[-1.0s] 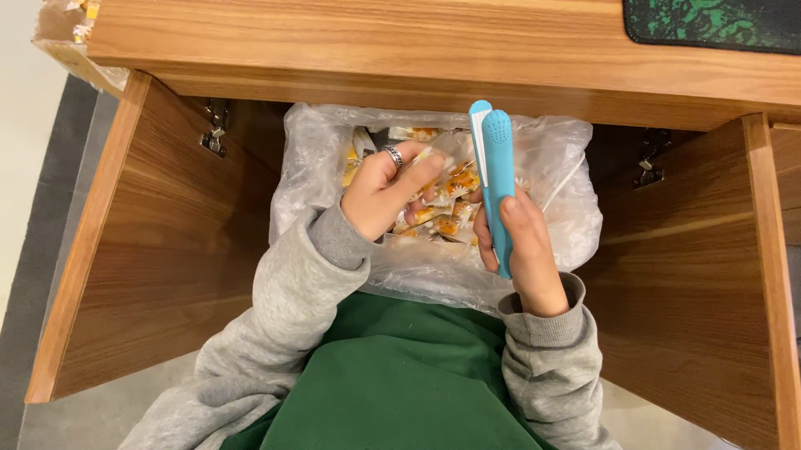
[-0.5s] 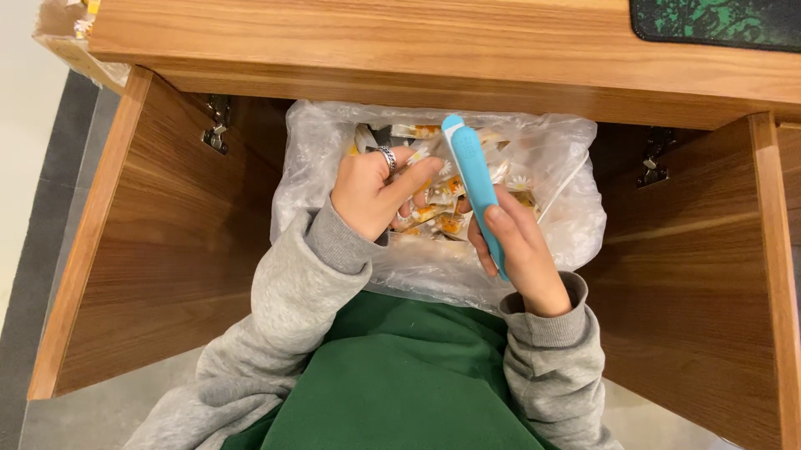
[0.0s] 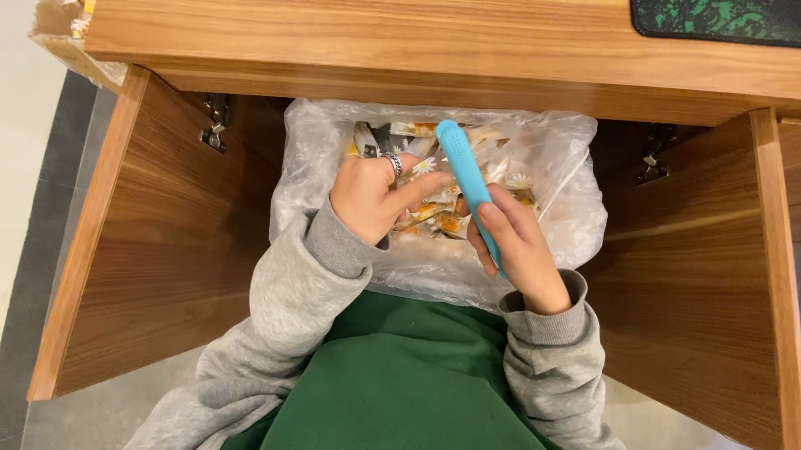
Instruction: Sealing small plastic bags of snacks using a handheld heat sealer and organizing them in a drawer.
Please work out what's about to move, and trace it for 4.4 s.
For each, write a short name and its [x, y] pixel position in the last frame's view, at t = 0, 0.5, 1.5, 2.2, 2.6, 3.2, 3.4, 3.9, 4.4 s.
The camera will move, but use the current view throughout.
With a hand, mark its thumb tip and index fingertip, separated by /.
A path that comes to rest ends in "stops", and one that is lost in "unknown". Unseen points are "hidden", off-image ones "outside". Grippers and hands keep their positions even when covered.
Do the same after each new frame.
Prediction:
blue handheld heat sealer: [472, 191] [470, 192] [503, 183] [501, 184] [481, 189] [478, 191] [480, 190] [545, 175] [528, 176]
small daisy-print snack bag: [423, 174] [422, 173] [422, 153] [419, 157] [420, 168] [425, 179] [427, 177] [383, 117] hidden
left hand: [434, 178]/[423, 188] [439, 178]/[425, 189] [432, 170]/[439, 141] [426, 157]/[429, 154] [441, 170]/[440, 166] [448, 189]/[443, 182] [448, 183]/[442, 178] [403, 117]/[400, 113] [424, 149]/[426, 139]
right hand: [485, 205]/[460, 213] [481, 204]/[463, 219] [518, 192]/[476, 201] [516, 192]/[474, 199] [494, 205]/[464, 206] [489, 200]/[468, 214] [491, 196]/[469, 212] [558, 180]/[516, 194] [538, 185]/[500, 192]

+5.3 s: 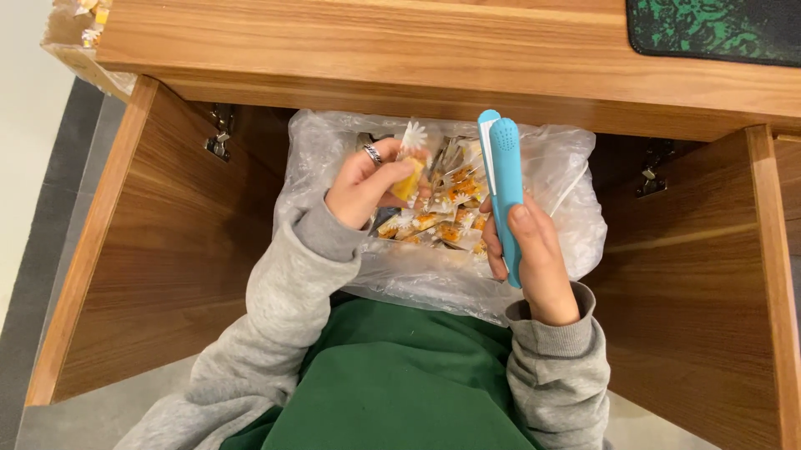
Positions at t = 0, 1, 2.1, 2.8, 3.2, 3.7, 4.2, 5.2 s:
blue handheld heat sealer: [506, 195] [488, 197] [477, 201] [491, 202] [493, 201] [514, 194] [482, 206] [499, 204]
small daisy-print snack bag: [408, 165] [425, 178] [427, 188] [442, 190] [441, 191] [421, 179] [433, 201] [446, 182]
left hand: [416, 164]/[424, 149] [438, 183]/[440, 172] [445, 202]/[440, 196] [383, 163]/[398, 136] [438, 223]/[440, 135] [430, 192]/[432, 189] [431, 205]/[422, 225] [389, 177]/[410, 143]
right hand: [518, 207]/[483, 210] [500, 212]/[473, 218] [490, 212]/[471, 225] [502, 210]/[480, 225] [504, 209]/[478, 226] [527, 202]/[485, 209] [496, 218]/[470, 224] [508, 213]/[483, 226]

